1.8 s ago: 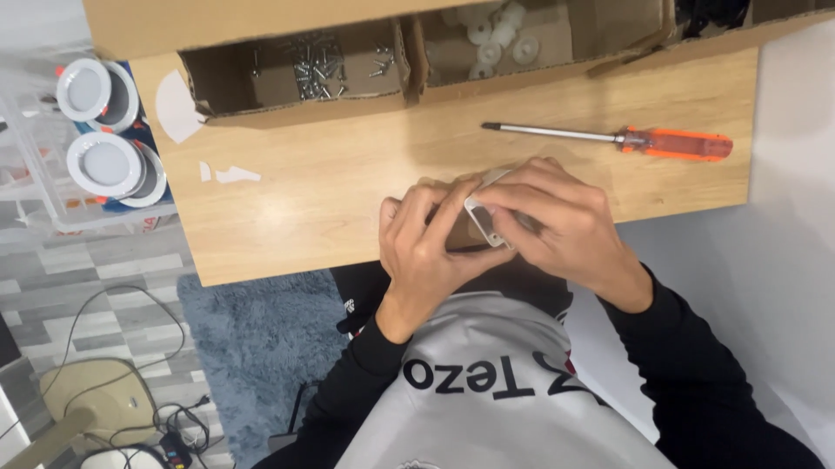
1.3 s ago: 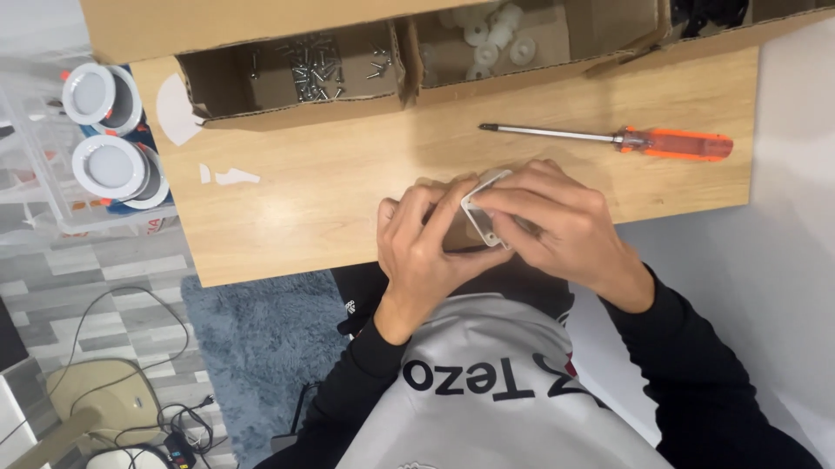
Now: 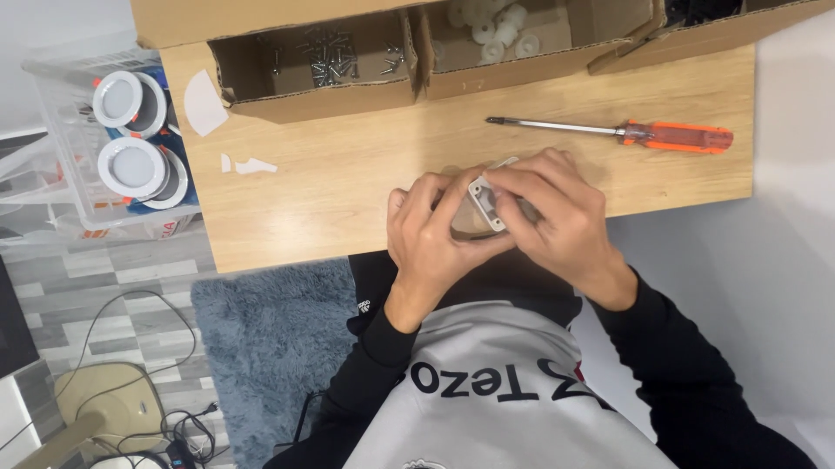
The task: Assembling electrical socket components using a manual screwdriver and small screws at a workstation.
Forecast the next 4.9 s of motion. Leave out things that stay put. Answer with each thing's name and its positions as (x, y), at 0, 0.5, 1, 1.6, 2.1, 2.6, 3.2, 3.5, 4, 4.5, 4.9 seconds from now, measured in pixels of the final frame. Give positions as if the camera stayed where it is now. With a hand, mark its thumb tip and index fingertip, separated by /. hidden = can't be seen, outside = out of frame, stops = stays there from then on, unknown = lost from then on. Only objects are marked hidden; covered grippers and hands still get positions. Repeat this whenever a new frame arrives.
left hand: (522, 216)/(481, 169) (517, 206)/(480, 167) (499, 192)/(480, 164) (507, 196)/(479, 168) (498, 195)/(480, 169) stops

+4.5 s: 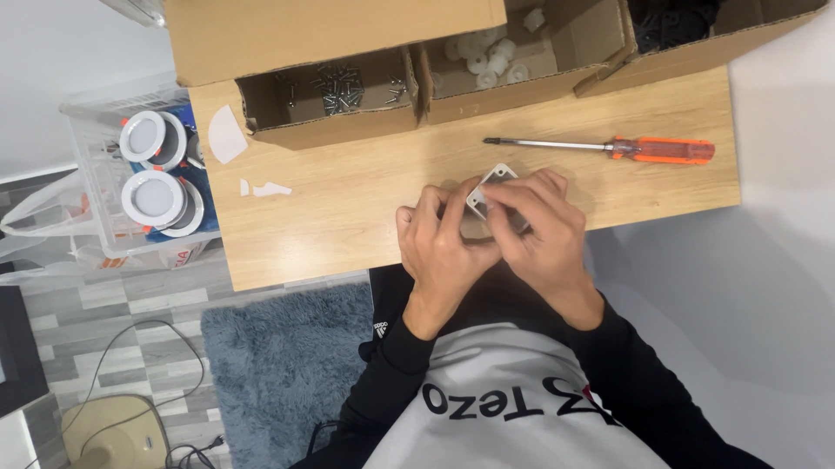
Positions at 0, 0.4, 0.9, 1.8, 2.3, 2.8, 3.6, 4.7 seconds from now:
small white sandpaper scrap: (480, 194) (477, 199) hidden hidden (561, 176) (571, 176) (545, 188) hidden
left hand: (492, 209)/(479, 181) (496, 210)/(479, 181) (497, 211)/(478, 182) (495, 209)/(479, 182) (533, 221)/(480, 182) (542, 243)/(471, 170) (540, 236)/(492, 160) (531, 237)/(493, 160)
right hand: (489, 198)/(480, 189) (489, 201)/(478, 192) (488, 200)/(477, 192) (491, 199)/(480, 190) (562, 179)/(562, 169) (567, 178)/(577, 156) (551, 184)/(549, 176) (502, 202)/(489, 202)

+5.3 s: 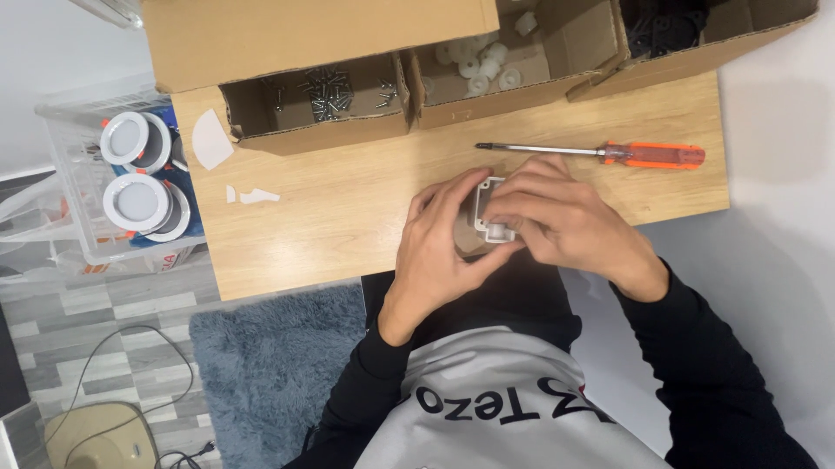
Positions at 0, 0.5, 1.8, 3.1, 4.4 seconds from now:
small white sandpaper scrap: hidden hidden hidden (527, 173) (579, 194)
left hand: (520, 244)/(486, 168) (517, 244)/(484, 168) (512, 238)/(483, 170) (528, 255)/(492, 179) outside
right hand: (492, 211)/(481, 216) (492, 212)/(478, 216) (490, 217)/(480, 215) (544, 189)/(540, 183) (578, 199)/(572, 191)

